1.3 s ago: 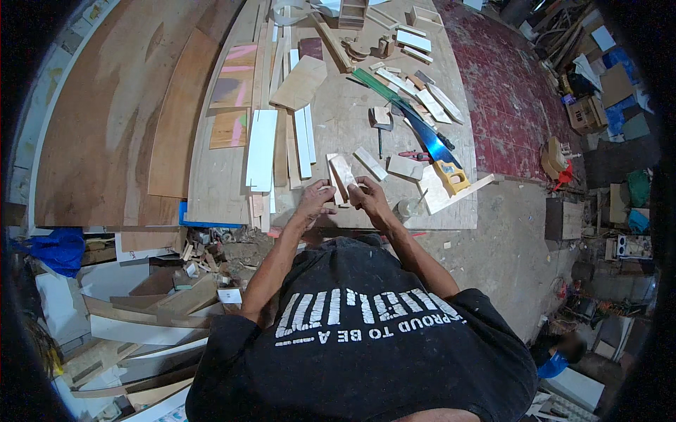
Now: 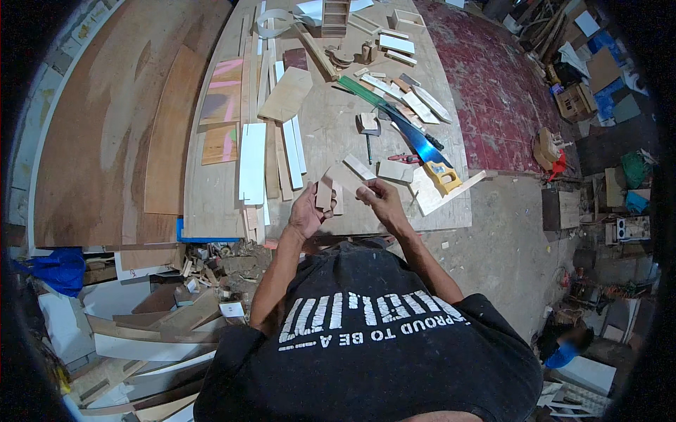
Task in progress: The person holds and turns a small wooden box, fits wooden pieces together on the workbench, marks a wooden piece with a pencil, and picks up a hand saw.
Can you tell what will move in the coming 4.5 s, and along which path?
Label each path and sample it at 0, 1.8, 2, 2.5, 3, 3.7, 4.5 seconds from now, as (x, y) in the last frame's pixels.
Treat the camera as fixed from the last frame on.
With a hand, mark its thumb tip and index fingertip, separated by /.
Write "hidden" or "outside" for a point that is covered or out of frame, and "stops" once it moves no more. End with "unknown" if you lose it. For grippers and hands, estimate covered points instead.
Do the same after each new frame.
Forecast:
stack of small wooden slats: (342, 179) (347, 189) (346, 190) (348, 192) (349, 192) (349, 193) (332, 208)
left hand: (315, 186)/(328, 184) (339, 197)/(345, 184) (335, 201)/(343, 186) (344, 206)/(344, 190) (351, 211)/(349, 193) (345, 212)/(345, 187) (319, 208)/(337, 202)
right hand: (358, 192)/(357, 189) (360, 176)/(360, 161) (357, 179)/(354, 160) (350, 182)/(357, 160) (347, 184)/(358, 169) (362, 187)/(359, 170) (350, 201)/(346, 192)

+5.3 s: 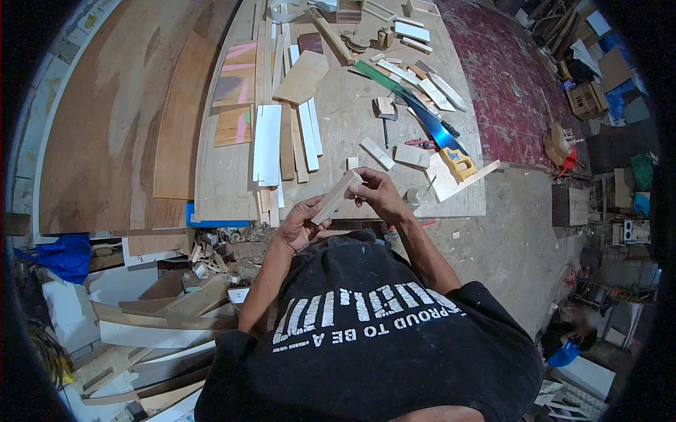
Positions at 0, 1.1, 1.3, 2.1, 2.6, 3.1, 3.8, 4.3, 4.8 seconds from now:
stack of small wooden slats: (336, 196) (348, 195) (351, 198) (352, 186) (325, 177) (322, 168) (317, 172) (318, 179) (305, 183)
left hand: (319, 205)/(332, 197) (330, 198)/(333, 189) (334, 198)/(336, 189) (335, 177)/(335, 178) (308, 175)/(310, 176) (309, 168)/(313, 168) (304, 172)/(306, 175) (311, 173)/(314, 176) (299, 177)/(302, 180)
right hand: (352, 189)/(347, 177) (366, 188)/(365, 174) (371, 193)/(371, 181) (370, 190)/(372, 178) (336, 179)/(340, 165) (332, 172)/(336, 157) (327, 171)/(332, 168) (331, 176)/(333, 175) (368, 200)/(370, 211)

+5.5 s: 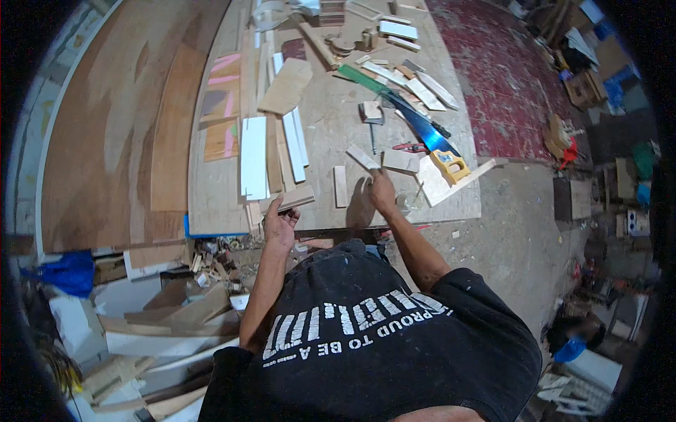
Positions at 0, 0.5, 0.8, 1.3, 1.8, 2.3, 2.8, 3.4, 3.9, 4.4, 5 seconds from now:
stack of small wooden slats: (288, 199) (282, 199) (304, 191) (354, 185) (350, 193) (332, 222) (318, 215) (361, 150) (355, 135) (358, 145) (373, 149)
dark pencil: (372, 138) (372, 138) (372, 138) (372, 138) (372, 138) (372, 138) (387, 119) (445, 140) (417, 134) (415, 137) (419, 143)
left hand: (280, 197)/(283, 199) (271, 198)/(277, 200) (295, 187)/(299, 189) (349, 178)/(351, 181) (343, 190)/(344, 192) (327, 220)/(325, 215) (311, 219)/(313, 212) (354, 147)/(355, 150) (348, 132)/(350, 136) (355, 141)/(353, 140) (364, 148)/(363, 143)
right hand: (371, 182)/(371, 173) (340, 200)/(342, 200) (344, 213)/(350, 193) (372, 203)/(379, 187) (435, 163)/(434, 160) (396, 140)/(402, 139) (391, 113)/(395, 115) (447, 142)/(438, 137) (409, 132)/(404, 131) (405, 138)/(397, 130) (397, 159)/(397, 127)

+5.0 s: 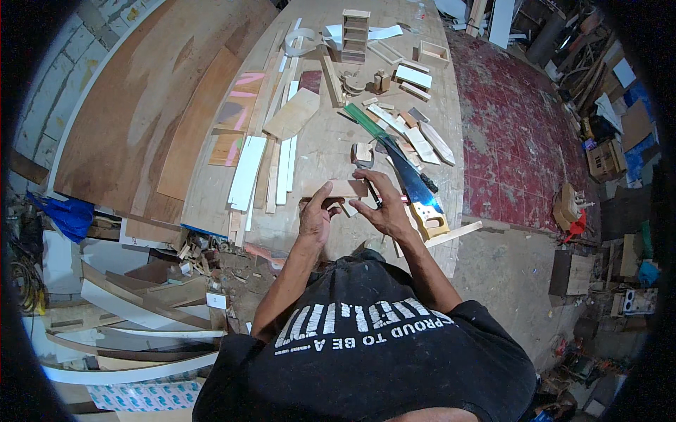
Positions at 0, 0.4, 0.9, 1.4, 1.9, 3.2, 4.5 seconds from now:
dark pencil: (374, 191) (374, 191) (382, 195) (370, 199) (376, 200) (373, 198) (359, 200)
right hand: (354, 203)/(359, 171) (354, 202)/(358, 175) (373, 193)/(371, 179) (362, 198)/(362, 187) (361, 200)/(361, 190) (360, 195)/(359, 193) (348, 202)/(348, 198)

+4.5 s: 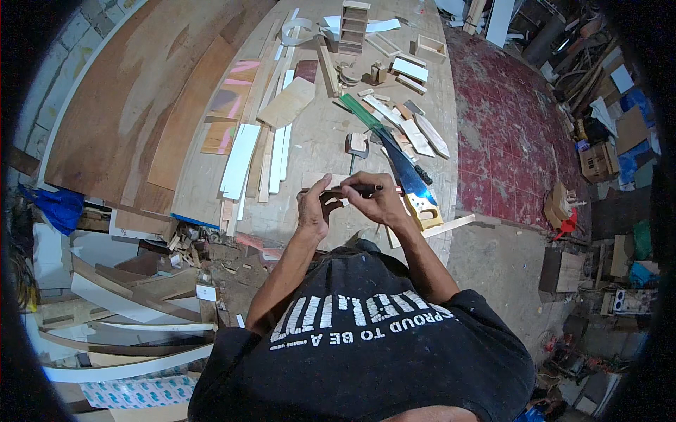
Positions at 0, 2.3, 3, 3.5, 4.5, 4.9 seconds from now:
stack of small wooden slats: (332, 185) (326, 214) (319, 226) (327, 227) (333, 207) (332, 206)
dark pencil: (357, 188) (365, 213) (360, 220) (387, 209) (363, 209) (362, 213)
left hand: (327, 176)/(332, 182) (317, 208)/(322, 210) (309, 220)/(315, 220) (318, 215)/(327, 219) (333, 195)/(331, 199) (332, 194)/(331, 198)
right hand: (345, 190)/(345, 186) (350, 227)/(352, 210) (348, 233)/(346, 214) (375, 213)/(368, 210) (352, 219)/(343, 217) (350, 222)/(343, 221)

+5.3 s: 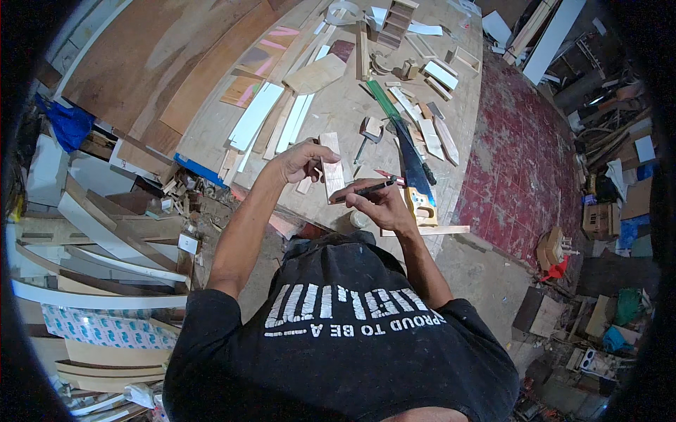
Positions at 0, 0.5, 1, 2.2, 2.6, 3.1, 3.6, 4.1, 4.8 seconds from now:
stack of small wooden slats: (333, 169) (331, 169) (334, 168) (333, 160) (327, 155) (310, 142) (310, 135) (317, 141) (327, 164)
dark pencil: (365, 190) (381, 182) (377, 179) (386, 178) (356, 175) (326, 168) (337, 149) (345, 157) (361, 173)
left hand: (336, 157)/(335, 163) (333, 158)/(337, 164) (337, 157)/(338, 163) (335, 149)/(334, 157) (329, 141)/(330, 154) (312, 127)/(310, 143) (312, 121)/(309, 135) (312, 124)/(315, 138) (312, 157)/(317, 156)
right hand: (349, 196)/(340, 197) (365, 187)/(359, 184) (362, 183)/(356, 176) (369, 177)/(369, 164) (340, 175)/(352, 158) (318, 165)/(319, 156) (327, 145)/(331, 135) (324, 159)/(338, 147) (344, 178)/(350, 169)

